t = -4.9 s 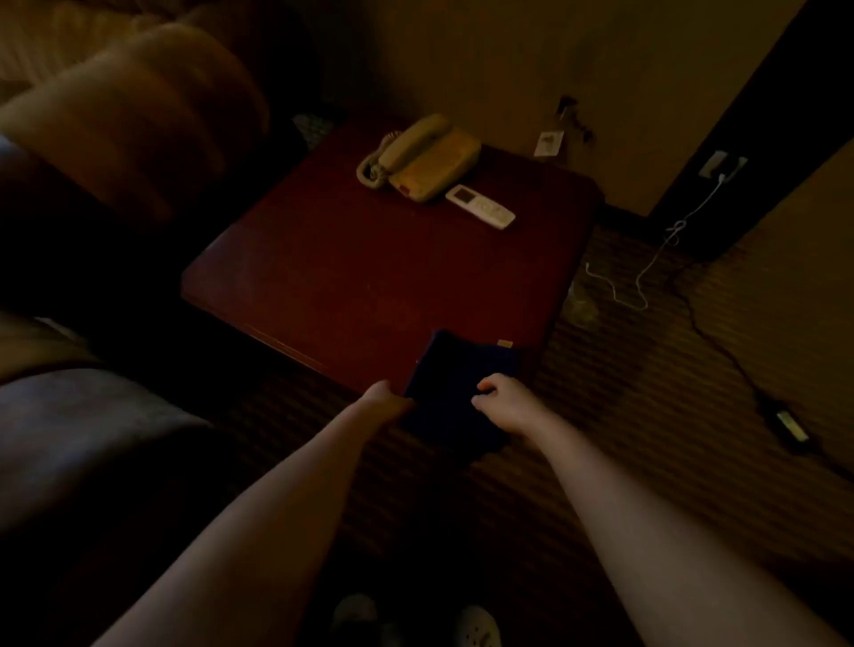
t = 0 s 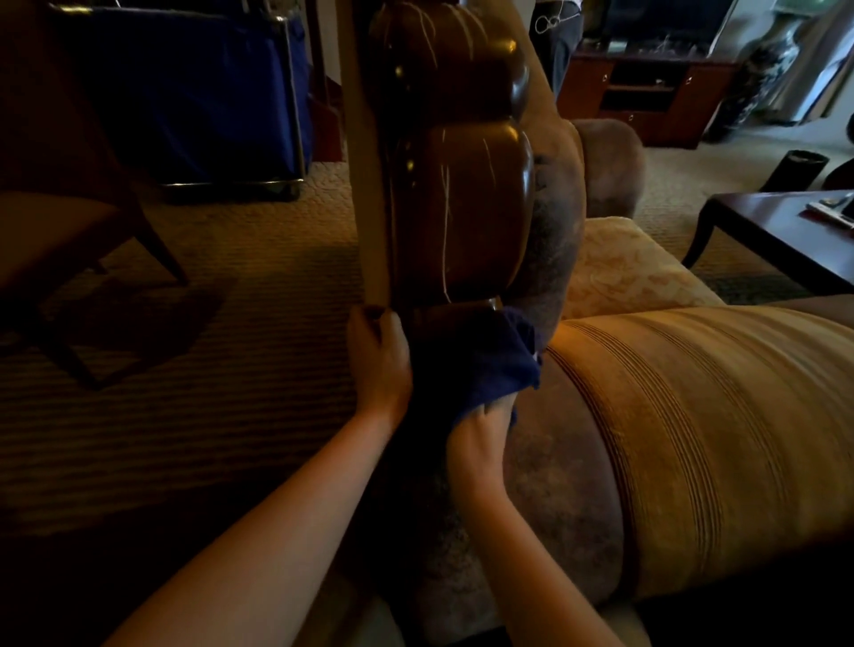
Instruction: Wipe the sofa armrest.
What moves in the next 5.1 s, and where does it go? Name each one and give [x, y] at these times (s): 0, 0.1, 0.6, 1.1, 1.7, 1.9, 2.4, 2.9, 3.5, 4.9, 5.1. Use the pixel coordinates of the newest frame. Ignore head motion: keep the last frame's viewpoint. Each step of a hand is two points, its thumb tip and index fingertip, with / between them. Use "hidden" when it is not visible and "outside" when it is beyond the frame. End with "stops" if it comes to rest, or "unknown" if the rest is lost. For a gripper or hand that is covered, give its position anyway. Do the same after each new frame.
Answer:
dark blue cloth: [474, 363] [474, 339] [464, 331] [484, 316] [482, 328] [424, 354] [453, 401] [451, 356] [501, 393] [467, 387] [450, 383]
left hand: [386, 310]/[389, 305] [376, 322]/[384, 317] [358, 311]/[362, 301] [355, 313]/[350, 307] [351, 340]/[380, 339] [338, 344]/[364, 353] [288, 351]/[313, 361] [311, 350]/[332, 362] [381, 369]/[371, 364] [385, 375]/[410, 370] [363, 379]/[400, 379]
right hand: [480, 377]/[478, 357] [465, 344]/[493, 313] [404, 338]/[500, 307] [458, 321]/[493, 297] [460, 342]/[489, 306] [410, 374]/[430, 322] [388, 429]/[374, 385] [381, 373]/[373, 356] [532, 358]/[551, 340] [462, 409]/[472, 382] [463, 406]/[464, 373]

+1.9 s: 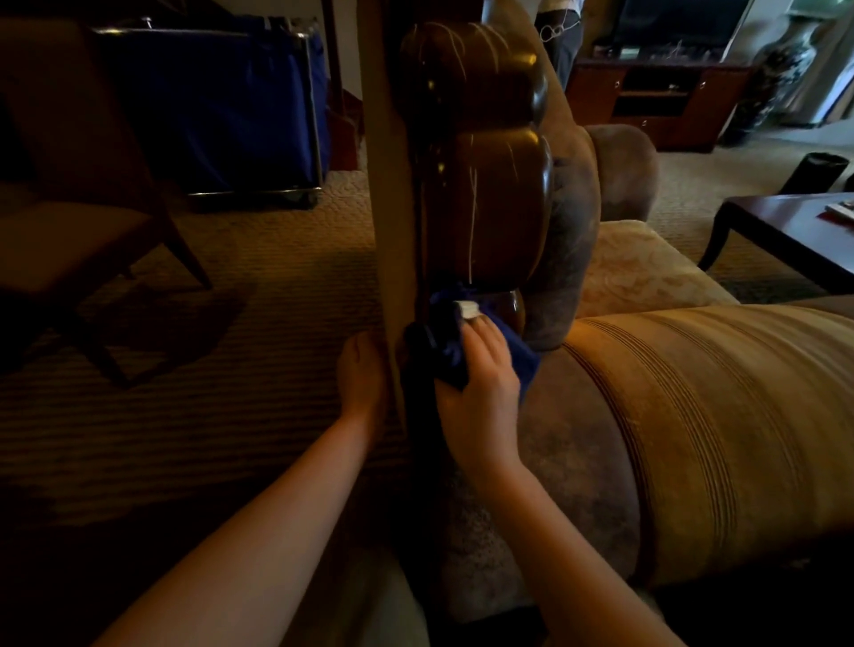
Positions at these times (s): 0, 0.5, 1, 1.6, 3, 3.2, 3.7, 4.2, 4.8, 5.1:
dark blue cloth: [451, 341] [475, 389] [473, 347] [521, 382] [489, 375] [473, 371] [512, 376] [514, 394] [406, 391] [444, 352]
left hand: [367, 335]/[391, 344] [323, 341]/[344, 350] [343, 340]/[361, 352] [408, 357]/[398, 355] [411, 364]/[433, 361] [391, 368]/[424, 369] [399, 338]/[410, 333] [410, 338]/[429, 340] [379, 393]/[367, 381] [397, 351]/[363, 330]
right hand: [437, 360]/[456, 311] [413, 415]/[400, 375] [407, 363]/[399, 348] [551, 349]/[569, 332] [485, 396]/[494, 370] [486, 393]/[487, 361] [537, 307]/[517, 312] [543, 365]/[519, 365] [429, 385]/[426, 375] [480, 362]/[480, 370]

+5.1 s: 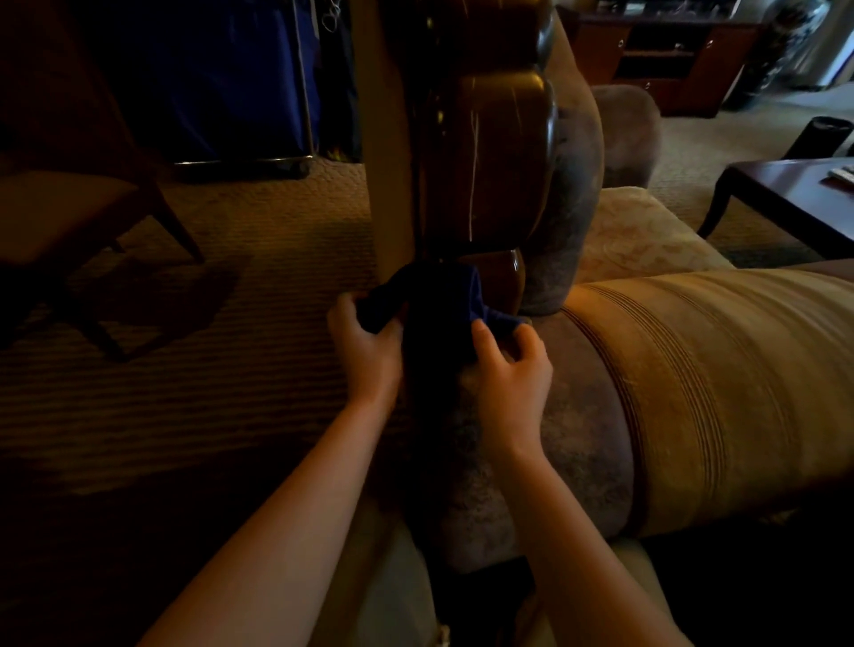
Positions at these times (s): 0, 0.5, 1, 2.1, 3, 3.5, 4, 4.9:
dark blue cloth: [440, 313] [433, 356] [471, 375] [516, 285] [451, 271] [463, 221] [531, 174] [530, 128]
left hand: [393, 314]/[358, 294] [399, 345]/[400, 338] [452, 377]/[468, 352] [419, 304]/[422, 288] [356, 273]/[393, 264] [386, 168]/[423, 167] [403, 126]/[414, 135] [417, 128]/[421, 136]
right hand: [477, 322]/[477, 330] [462, 355]/[466, 369] [509, 334]/[523, 327] [545, 262]/[550, 248] [451, 268]/[461, 243] [451, 240]/[459, 208] [575, 133]/[583, 130] [577, 47]/[572, 32]

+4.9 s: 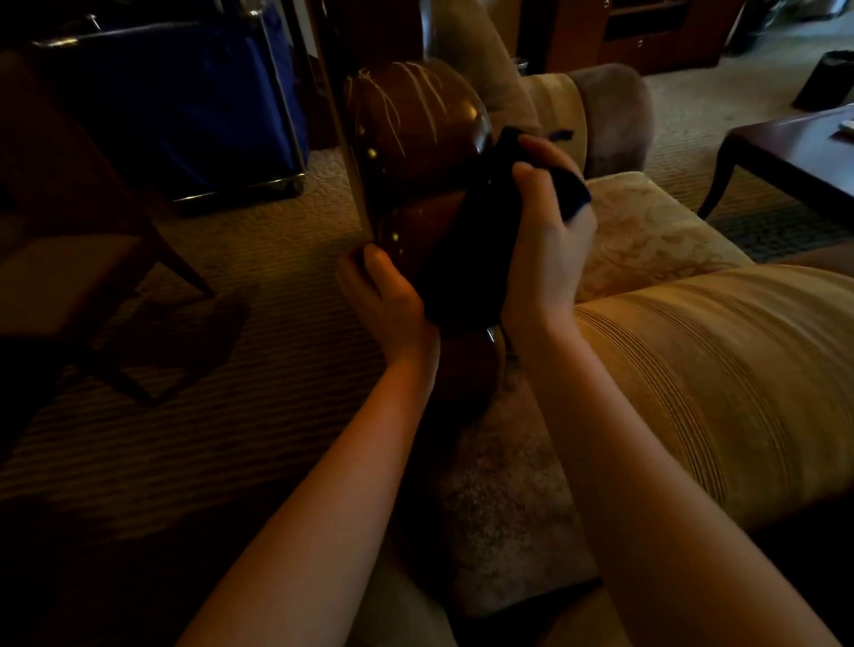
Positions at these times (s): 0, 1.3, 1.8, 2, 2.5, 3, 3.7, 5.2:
dark blue cloth: [483, 243] [478, 275] [462, 242] [460, 318] [447, 317] [430, 274] [475, 399] [458, 343]
left hand: [378, 249]/[386, 243] [305, 261]/[319, 250] [257, 305]/[270, 298] [285, 342]/[289, 334] [310, 324]/[327, 321] [283, 313]/[296, 304] [372, 328]/[383, 324] [373, 338]/[396, 336]
right hand: [515, 175]/[512, 151] [460, 243]/[489, 186] [374, 315]/[368, 286] [393, 369]/[385, 345] [389, 369]/[377, 348] [371, 334]/[358, 299] [507, 350]/[498, 314] [471, 276]/[463, 256]

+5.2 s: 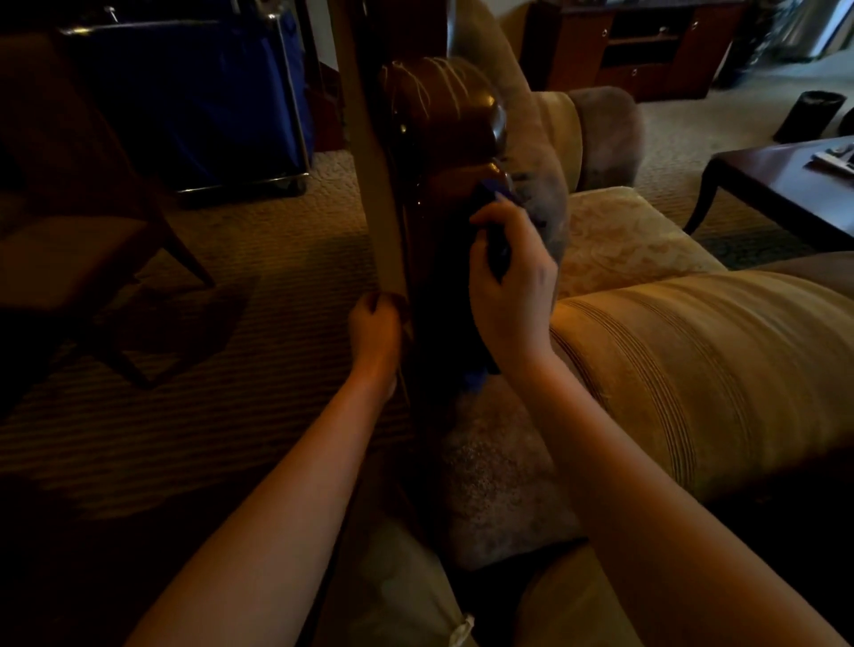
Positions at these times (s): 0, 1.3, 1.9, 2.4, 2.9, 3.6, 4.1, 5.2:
dark blue cloth: [470, 293] [463, 172] [464, 149] [491, 178] [492, 165] [498, 147] [509, 189] [479, 160]
left hand: [389, 300]/[410, 298] [365, 104]/[370, 106] [367, 121]/[376, 138] [359, 113]/[362, 128] [360, 122]/[366, 135] [355, 128]/[365, 139] [353, 124]/[359, 132] [346, 136]/[354, 158]
right hand: [485, 234]/[478, 219] [418, 84]/[413, 81] [476, 41]/[471, 35] [498, 56]/[484, 92] [449, 15]/[451, 44] [480, 9]/[476, 37] [487, 53]/[461, 92] [396, 46]/[396, 45]

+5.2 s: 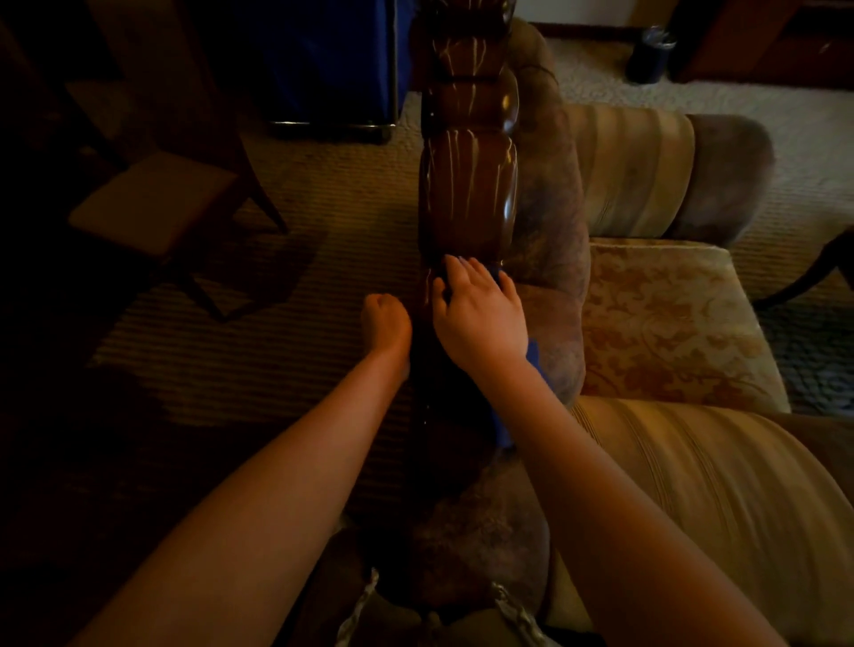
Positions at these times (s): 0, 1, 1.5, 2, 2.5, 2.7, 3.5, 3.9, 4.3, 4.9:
dark blue cloth: [483, 398] [506, 369] [483, 386] [473, 400] [473, 403] [460, 383] [444, 439] [433, 404] [401, 355] [431, 324]
left hand: [392, 295]/[399, 297] [333, 284]/[367, 297] [361, 281]/[372, 294] [371, 278]/[382, 295] [383, 286]/[397, 308] [391, 279]/[406, 303] [425, 422]/[441, 411] [424, 465]/[418, 475] [405, 347]/[418, 344] [404, 296]/[418, 298]
right hand: [440, 279]/[448, 249] [399, 295]/[408, 265] [390, 370]/[392, 328] [385, 379]/[395, 339] [390, 365]/[394, 323] [403, 355]/[412, 320] [530, 407]/[524, 399] [516, 334]/[530, 326] [409, 327]/[430, 306] [481, 312]/[494, 284]

